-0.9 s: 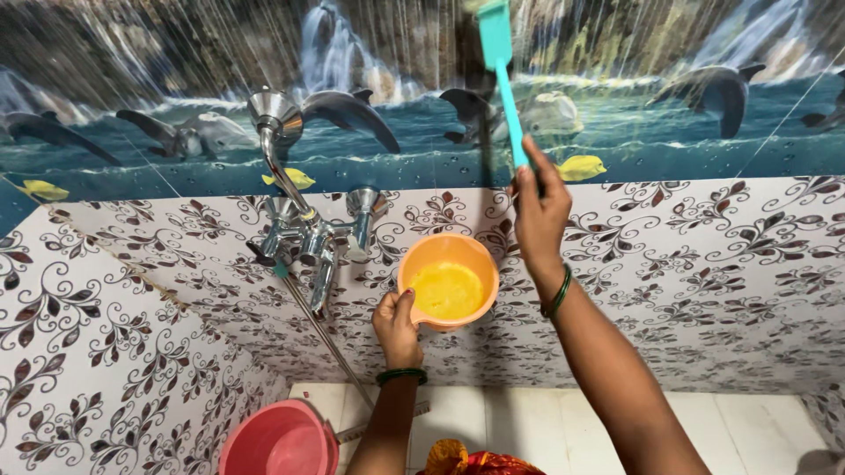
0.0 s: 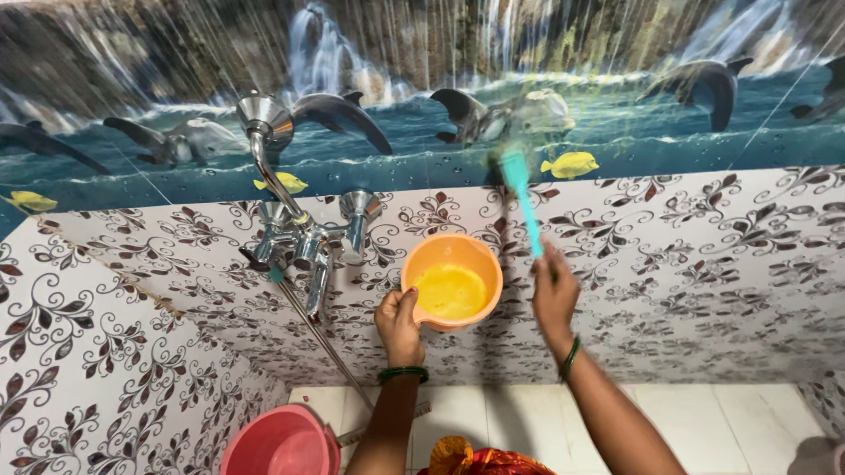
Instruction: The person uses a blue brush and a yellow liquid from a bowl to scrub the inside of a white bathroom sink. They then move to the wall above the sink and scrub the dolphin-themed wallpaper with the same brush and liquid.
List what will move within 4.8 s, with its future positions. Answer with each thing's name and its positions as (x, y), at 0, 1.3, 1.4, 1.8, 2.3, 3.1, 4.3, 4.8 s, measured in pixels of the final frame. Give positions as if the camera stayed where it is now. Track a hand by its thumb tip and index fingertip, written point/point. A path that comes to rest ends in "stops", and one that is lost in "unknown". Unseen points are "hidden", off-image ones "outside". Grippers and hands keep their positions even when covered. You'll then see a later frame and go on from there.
turquoise long-handled scrub brush: (526, 206) (669, 98) (632, 168) (675, 80) (638, 94) (571, 197) (475, 226) (476, 247)
orange plastic bowl with handle: (452, 280) (499, 284) (502, 287) (506, 289) (499, 297) (492, 304) (451, 317) (454, 320)
left hand: (410, 289)/(411, 306) (456, 293)/(456, 312) (459, 295)/(462, 311) (465, 296)/(464, 317) (458, 304)/(458, 324) (450, 314)/(449, 335) (412, 327)/(409, 349) (414, 329)/(410, 353)
right hand: (541, 258)/(545, 238) (661, 190)/(674, 163) (628, 235)/(637, 212) (666, 175)/(677, 148) (638, 185)/(650, 156) (579, 252)/(585, 230) (500, 270)/(498, 247) (505, 290)/(502, 268)

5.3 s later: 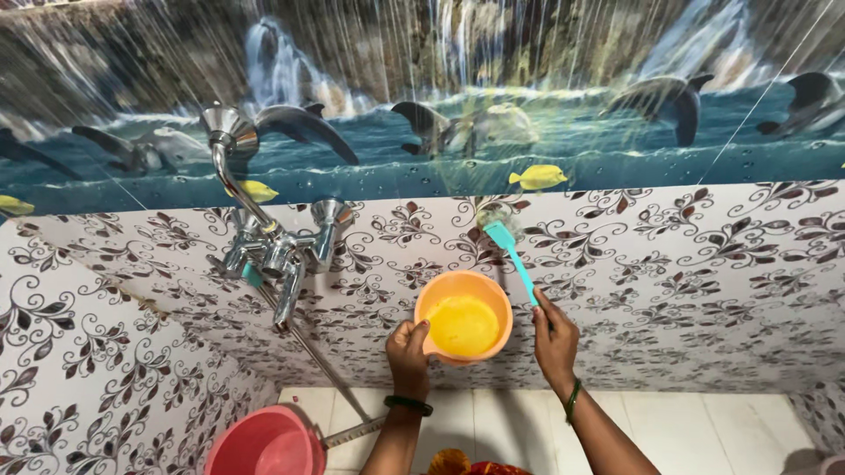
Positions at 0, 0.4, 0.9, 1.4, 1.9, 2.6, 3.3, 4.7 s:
turquoise long-handled scrub brush: (516, 261) (613, 180) (653, 100) (629, 98) (597, 115) (577, 126) (508, 272) (680, 87)
orange plastic bowl with handle: (462, 317) (480, 318) (501, 316) (503, 315) (497, 320) (472, 327) (450, 325) (473, 298)
left hand: (423, 321)/(419, 343) (442, 326)/(436, 348) (461, 329)/(458, 353) (464, 329)/(461, 354) (458, 333)/(456, 357) (430, 338)/(426, 361) (411, 339)/(408, 358) (432, 306)/(428, 328)
right hand: (539, 302)/(541, 281) (612, 246)/(622, 220) (649, 188)/(661, 160) (635, 181)/(647, 153) (609, 194)/(616, 167) (580, 206)/(592, 178) (523, 315)/(525, 293) (662, 173)/(678, 145)

